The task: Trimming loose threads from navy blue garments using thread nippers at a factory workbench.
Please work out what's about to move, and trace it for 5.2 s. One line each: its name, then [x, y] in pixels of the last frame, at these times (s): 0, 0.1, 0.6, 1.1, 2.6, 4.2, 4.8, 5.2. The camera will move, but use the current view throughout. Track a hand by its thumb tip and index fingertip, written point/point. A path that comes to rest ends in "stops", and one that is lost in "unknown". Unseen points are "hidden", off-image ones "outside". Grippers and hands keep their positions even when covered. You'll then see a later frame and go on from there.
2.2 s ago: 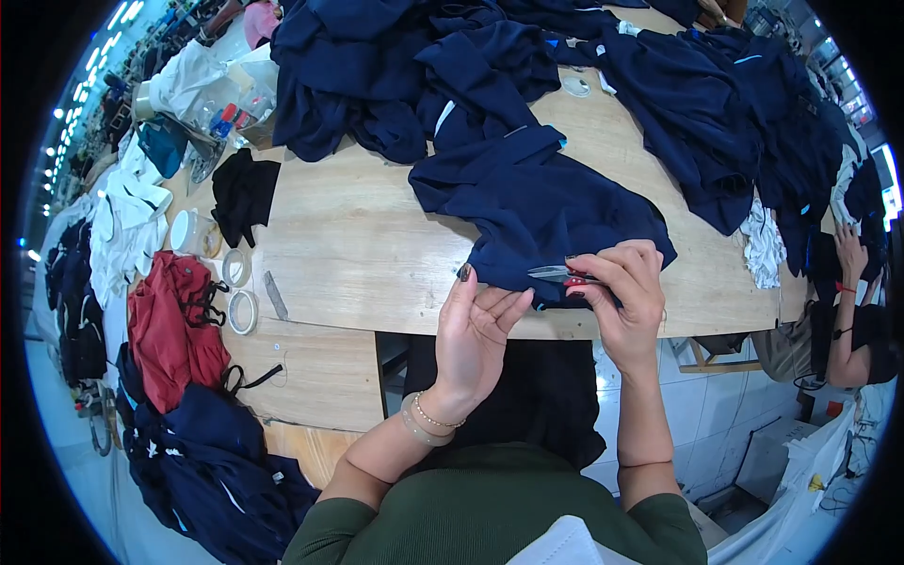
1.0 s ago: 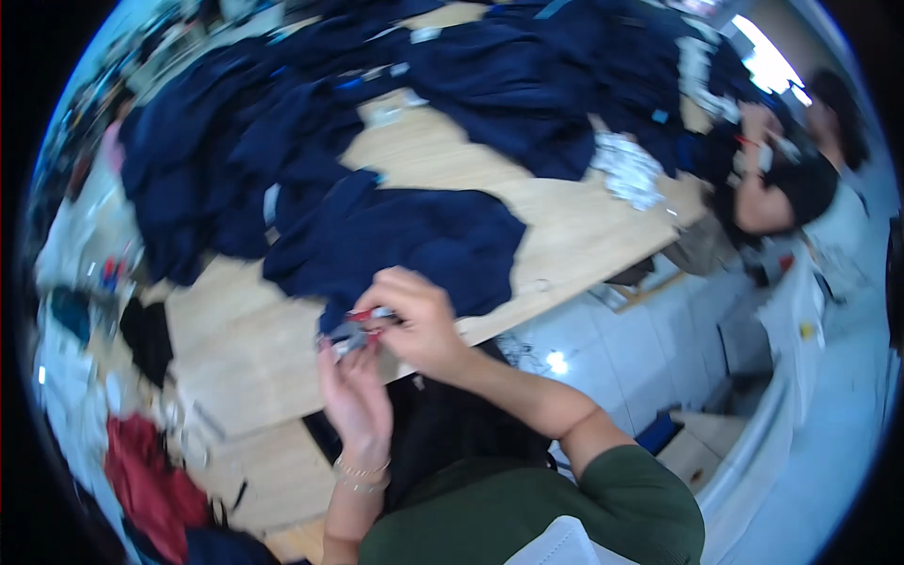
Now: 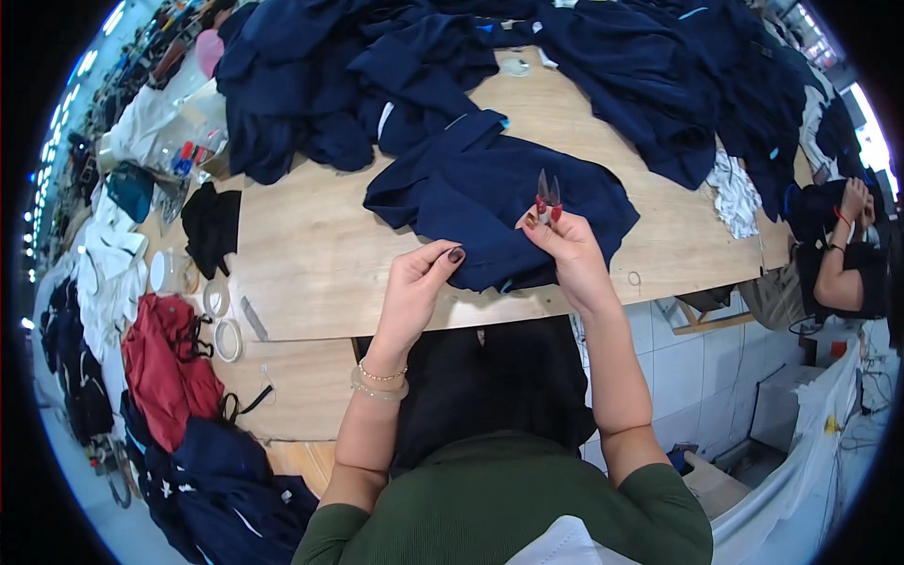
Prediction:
red-handled thread nippers: [548, 205] [541, 205] [565, 196] [528, 258] [561, 252] [540, 257] [549, 262] [540, 253]
navy garment with light blue stripes: [501, 205] [495, 205] [474, 206] [471, 204] [474, 200] stops
left hand: [458, 254]/[470, 254] [453, 255]/[468, 255] [457, 247]/[474, 241] [461, 249]/[490, 242] [470, 261]/[489, 254] [479, 270]/[494, 256] [490, 272]/[502, 244] [488, 274]/[506, 249]
right hand: [526, 221]/[518, 224] [520, 222]/[511, 227] [562, 213]/[562, 210] [518, 270]/[534, 263] [550, 266]/[568, 250] [533, 271]/[550, 252] [540, 276]/[555, 262] [525, 267]/[544, 255]

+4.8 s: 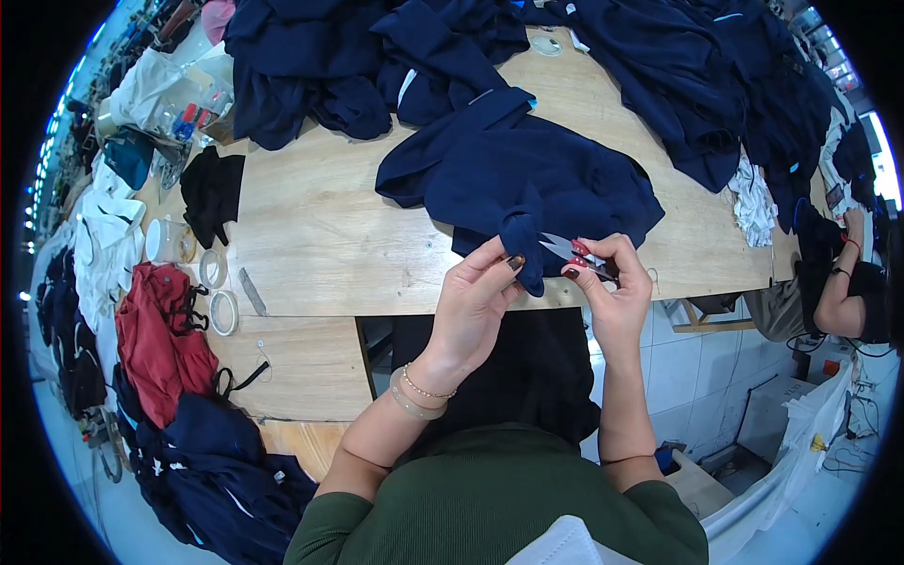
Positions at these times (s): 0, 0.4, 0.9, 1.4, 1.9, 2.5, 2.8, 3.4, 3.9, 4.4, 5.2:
red-handled thread nippers: [576, 253] [569, 242] [634, 211] [662, 203] [615, 207] [839, 170] hidden [693, 218] [560, 144] [595, 151] [687, 272]
navy garment with light blue stripes: [520, 181] [523, 180] [521, 182] [523, 191] [508, 192] [615, 98] [661, 201] [522, 211] [522, 211] [522, 211] [522, 224]
left hand: [516, 258]/[530, 229] [514, 260]/[534, 235] [524, 266]/[524, 231] [431, 247]/[434, 215] [359, 242]/[362, 232] [117, 189]/[124, 166] [58, 237]/[61, 206] [377, 256]/[370, 240] [496, 192]/[490, 154] [489, 230]/[471, 160] [410, 371]/[405, 362]
right hand: [566, 267]/[582, 253] [552, 257]/[573, 245] [601, 206]/[597, 218] [645, 195]/[626, 200] [610, 218]/[611, 212] [821, 136]/[828, 130] unknown

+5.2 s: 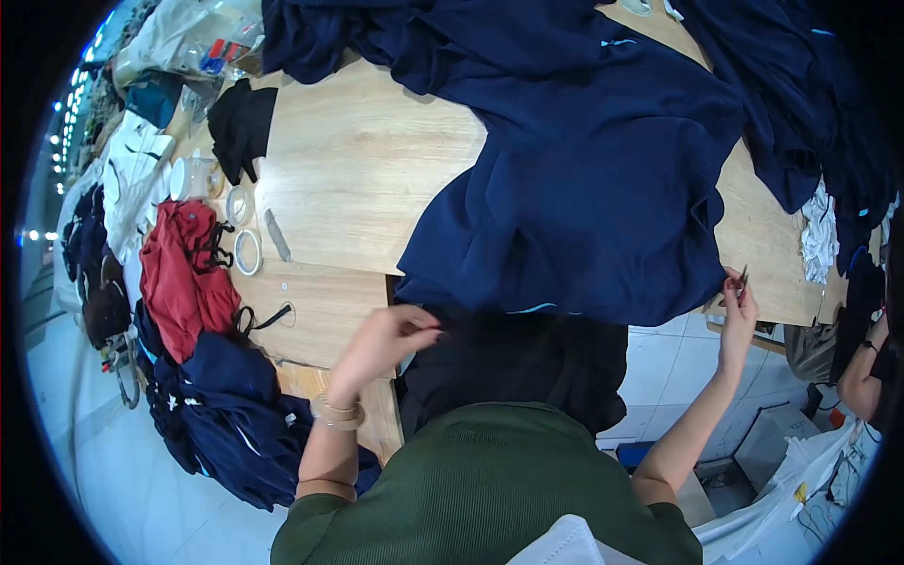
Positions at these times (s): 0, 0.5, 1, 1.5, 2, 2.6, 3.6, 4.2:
red-handled thread nippers: [740, 287] [734, 273] [774, 244] [780, 242] [767, 221] [760, 212] [608, 246] [797, 291]
navy garment with light blue stripes: [579, 191] [587, 189] [586, 192] [588, 203] [564, 161] [564, 156] [602, 141] [561, 155]
left hand: [435, 336]/[432, 326] [435, 282]/[424, 282] [437, 323]/[435, 317] [364, 192]/[369, 180] [317, 124]/[336, 113] [380, 169]/[374, 139] [400, 92]/[397, 81] [381, 229]/[376, 240]
right hand: [727, 281]/[723, 270] [716, 267]/[715, 258] [754, 233]/[751, 226] [760, 232]/[756, 227] [744, 210]/[742, 208] [743, 204]/[735, 204] [609, 244]/[613, 237] [743, 286]/[735, 295]

